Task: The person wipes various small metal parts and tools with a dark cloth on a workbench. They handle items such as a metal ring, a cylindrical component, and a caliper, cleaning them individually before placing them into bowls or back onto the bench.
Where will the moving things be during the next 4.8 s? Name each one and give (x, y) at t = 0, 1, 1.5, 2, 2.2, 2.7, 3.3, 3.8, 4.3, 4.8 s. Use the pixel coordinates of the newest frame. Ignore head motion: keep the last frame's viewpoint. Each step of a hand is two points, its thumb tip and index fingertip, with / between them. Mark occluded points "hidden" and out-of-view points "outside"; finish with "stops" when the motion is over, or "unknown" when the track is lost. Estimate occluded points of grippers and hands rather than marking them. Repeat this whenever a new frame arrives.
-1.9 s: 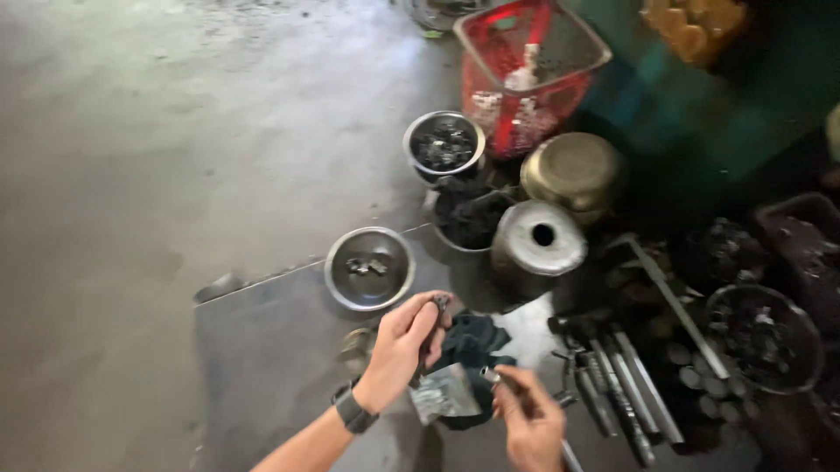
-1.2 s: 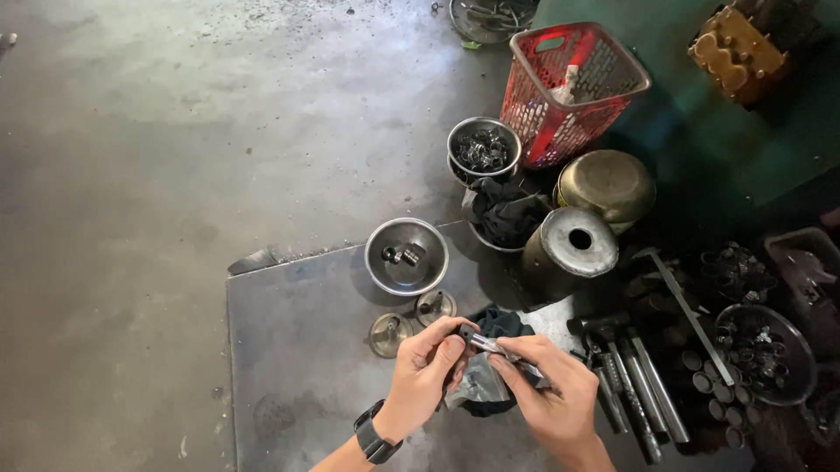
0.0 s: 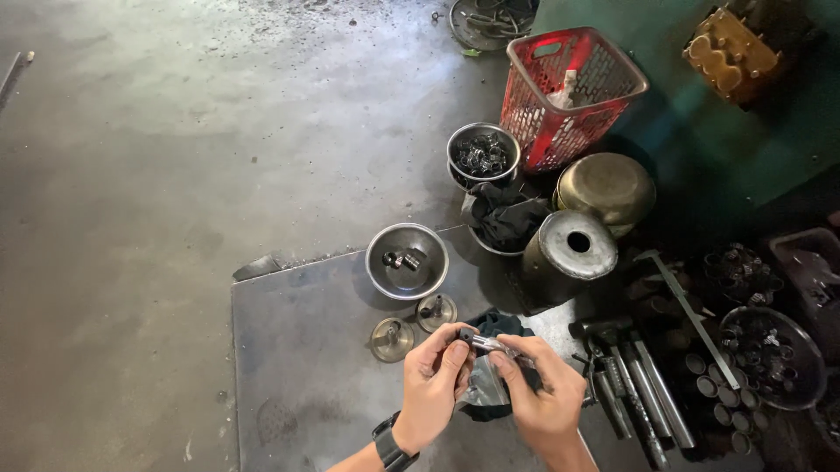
dark connecting rod: (463, 357) (473, 364) (458, 376) (459, 373) (458, 382) (456, 381) (462, 389) (464, 394) stops
shiny cylindrical metal pin: (490, 345) (500, 355) (604, 355) (518, 355) (493, 357) (487, 358) (494, 357) (500, 362) (496, 357) (503, 362)
left hand: (463, 344)/(477, 337) (472, 351)/(487, 347) (457, 339)/(476, 342) (444, 328)/(476, 328) (452, 340)/(477, 341) (465, 353)/(480, 352) (472, 353)/(486, 351) (474, 357)/(486, 354) (468, 352)/(484, 348) (479, 364)/(486, 357)
right hand: (497, 357)/(504, 340) (500, 367)/(504, 349) (571, 346)/(575, 338) (521, 367)/(522, 350) (501, 371)/(505, 353) (495, 371)/(499, 353) (494, 367)/(494, 352) (494, 370)/(497, 354) (489, 373)/(495, 349) (498, 372)/(505, 356)

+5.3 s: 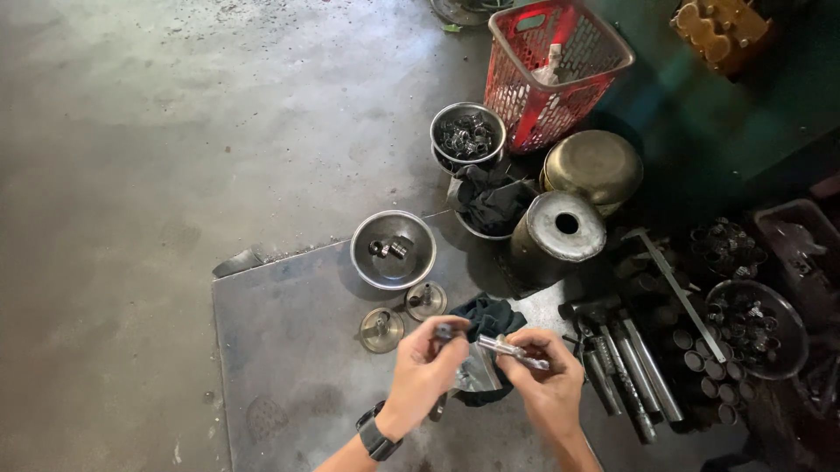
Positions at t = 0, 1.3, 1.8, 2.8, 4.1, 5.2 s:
dark connecting rod: (441, 374) (441, 365) (439, 366) (426, 382) (456, 347) (558, 227)
shiny cylindrical metal pin: (500, 346) (517, 365) (490, 383) hidden hidden hidden
clear plastic zip bag: (475, 372) (475, 372) (483, 378) (484, 378) (816, 302) hidden
left hand: (459, 339)/(466, 328) (466, 382)/(474, 375) (456, 379)/(465, 372) (446, 385)/(459, 373) (478, 356)/(470, 339) (572, 258)/(592, 241)
right hand: (502, 356)/(509, 343) (515, 366)/(516, 359) (489, 385)/(498, 379) (709, 74)/(638, 98) (764, 313)/(758, 308) (767, 262)/(769, 276)

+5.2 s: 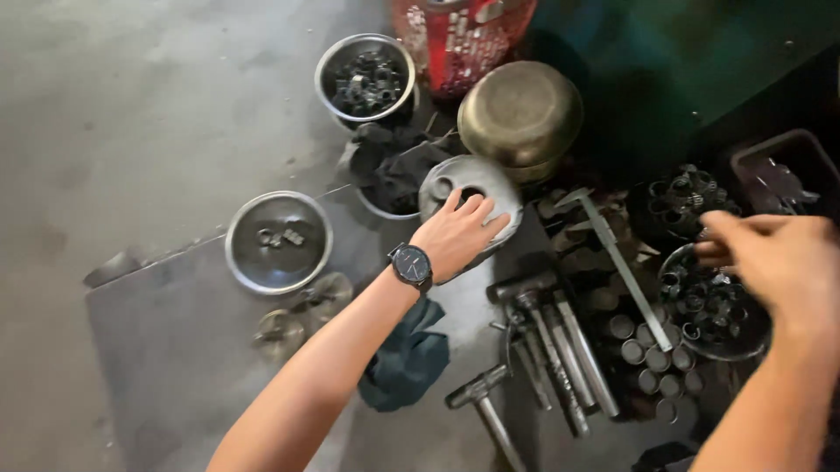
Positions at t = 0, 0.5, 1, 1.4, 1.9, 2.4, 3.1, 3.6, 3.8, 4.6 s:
dark teal cloth: (404, 359) (411, 348) (431, 362) (410, 353) (366, 366) (408, 370) (385, 393) (384, 413) (372, 417) (323, 399)
crankshaft half with short shaft: (278, 334) (278, 334) (278, 334) (278, 334) (278, 334) (278, 334) (278, 334) (278, 334) (278, 334) (281, 351)
left hand: (477, 236)/(498, 214) (365, 357)/(368, 347) (374, 389)/(375, 343) (370, 408)/(366, 347) (345, 352)/(356, 335) (361, 406)/(342, 362) (338, 401)/(357, 390) (323, 423)/(342, 404) (280, 427)/(320, 406) (291, 386)/(315, 366)
right hand: (708, 222)/(712, 237) (442, 371)/(450, 362) (470, 345)/(465, 329) (460, 337)/(475, 309) (452, 369)/(447, 353) (467, 321)/(464, 328) (374, 324)/(379, 316) (342, 312)/(342, 308) (365, 343)/(371, 339) (275, 358)/(285, 337)

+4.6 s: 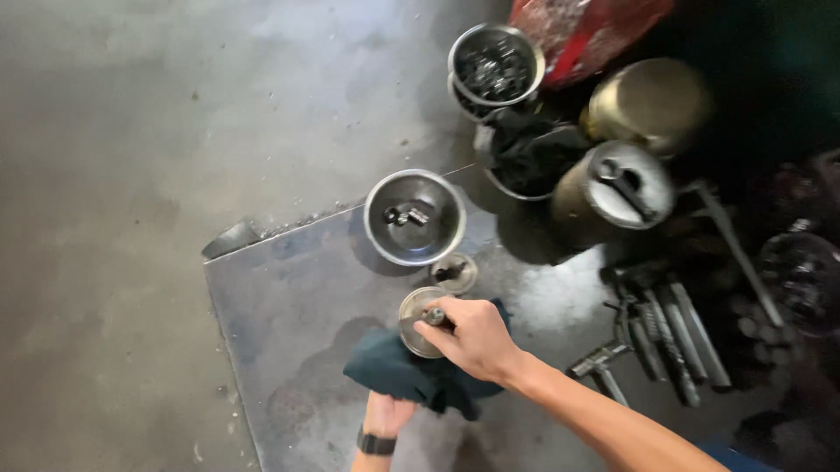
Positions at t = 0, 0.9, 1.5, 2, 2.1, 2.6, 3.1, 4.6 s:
dark teal cloth: (413, 371) (472, 347) (474, 379) (492, 381) (500, 371) (475, 375) (463, 353) (512, 344)
crankshaft half with short shaft: (428, 321) (427, 281) (462, 366) (470, 347) (481, 363) (453, 328) (435, 323) (511, 324)
left hand: (389, 356)/(408, 339) (370, 281)/(409, 268) (420, 324)/(436, 350) (435, 335)/(447, 336) (451, 338)/(453, 334) (447, 340)/(452, 325) (419, 335)/(434, 325) (525, 342)/(513, 328)
right hand: (419, 327)/(425, 308) (573, 326)/(544, 305) (490, 356)/(479, 325) (458, 354)/(456, 333) (472, 330)/(462, 324) (462, 360)/(466, 337) (469, 338)/(473, 317) (510, 344)/(508, 329)

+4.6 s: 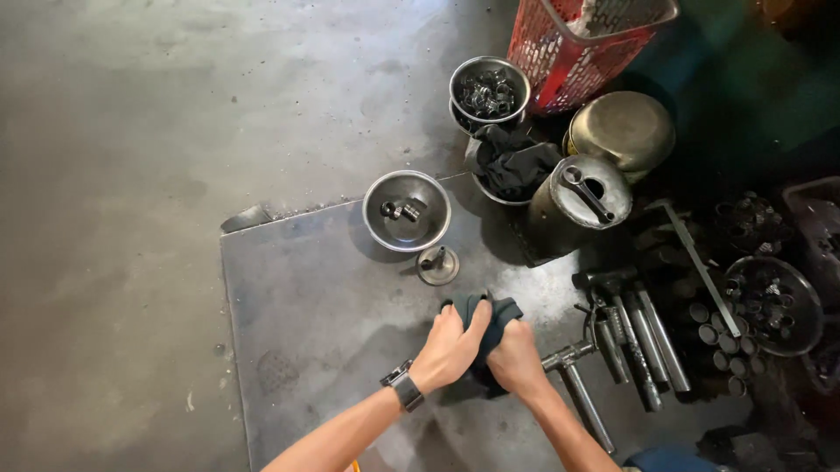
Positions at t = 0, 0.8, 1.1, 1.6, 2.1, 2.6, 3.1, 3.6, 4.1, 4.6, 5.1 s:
dark teal cloth: (483, 328) (489, 352) (482, 344) (466, 357) (453, 343) (465, 339) (462, 354) (463, 337) (444, 345) (439, 335) (449, 367)
crankshaft half with short shaft: (483, 312) (488, 327) (474, 345) (443, 320) (466, 297) (445, 334) (441, 347) (444, 326) (438, 298) (429, 302) (441, 322)
left hand: (490, 318)/(483, 311) (475, 336)/(464, 299) (476, 368)/(474, 305) (438, 307)/(429, 319) (417, 278)/(454, 291) (420, 317)/(439, 318) (433, 325)/(436, 347) (446, 328)/(459, 318) (451, 307)/(439, 298) (404, 303)/(423, 307) (446, 325)/(439, 329)
right hand: (482, 332)/(481, 319) (485, 346)/(486, 317) (472, 344)/(458, 328) (499, 389)/(498, 381) (466, 330)/(465, 300) (498, 332)/(492, 322) (473, 347)/(474, 335) (477, 337)/(470, 327) (465, 352)/(452, 340) (433, 387)/(448, 330) (471, 380)/(467, 320)

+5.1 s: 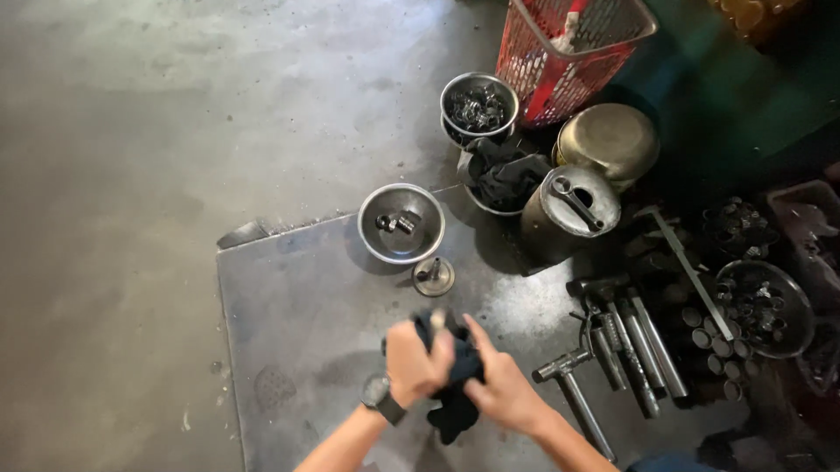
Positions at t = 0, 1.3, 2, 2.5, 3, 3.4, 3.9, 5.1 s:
dark teal cloth: (450, 371) (501, 349) (471, 399) (462, 388) (442, 367) (467, 349) (426, 331) (425, 335)
crankshaft half with short shaft: (440, 325) (524, 327) (404, 270) (395, 235) stops
crankshaft half with long shaft: (433, 275) (433, 275) (433, 275) (433, 275) (439, 288) (439, 300) (367, 281) (454, 363)
left hand: (446, 329)/(440, 333) (528, 313)/(540, 328) (429, 403)/(443, 399) (390, 394)/(401, 389) (385, 363)/(405, 355) (410, 295)/(433, 295) (330, 266)/(364, 260) (422, 332)/(429, 356)

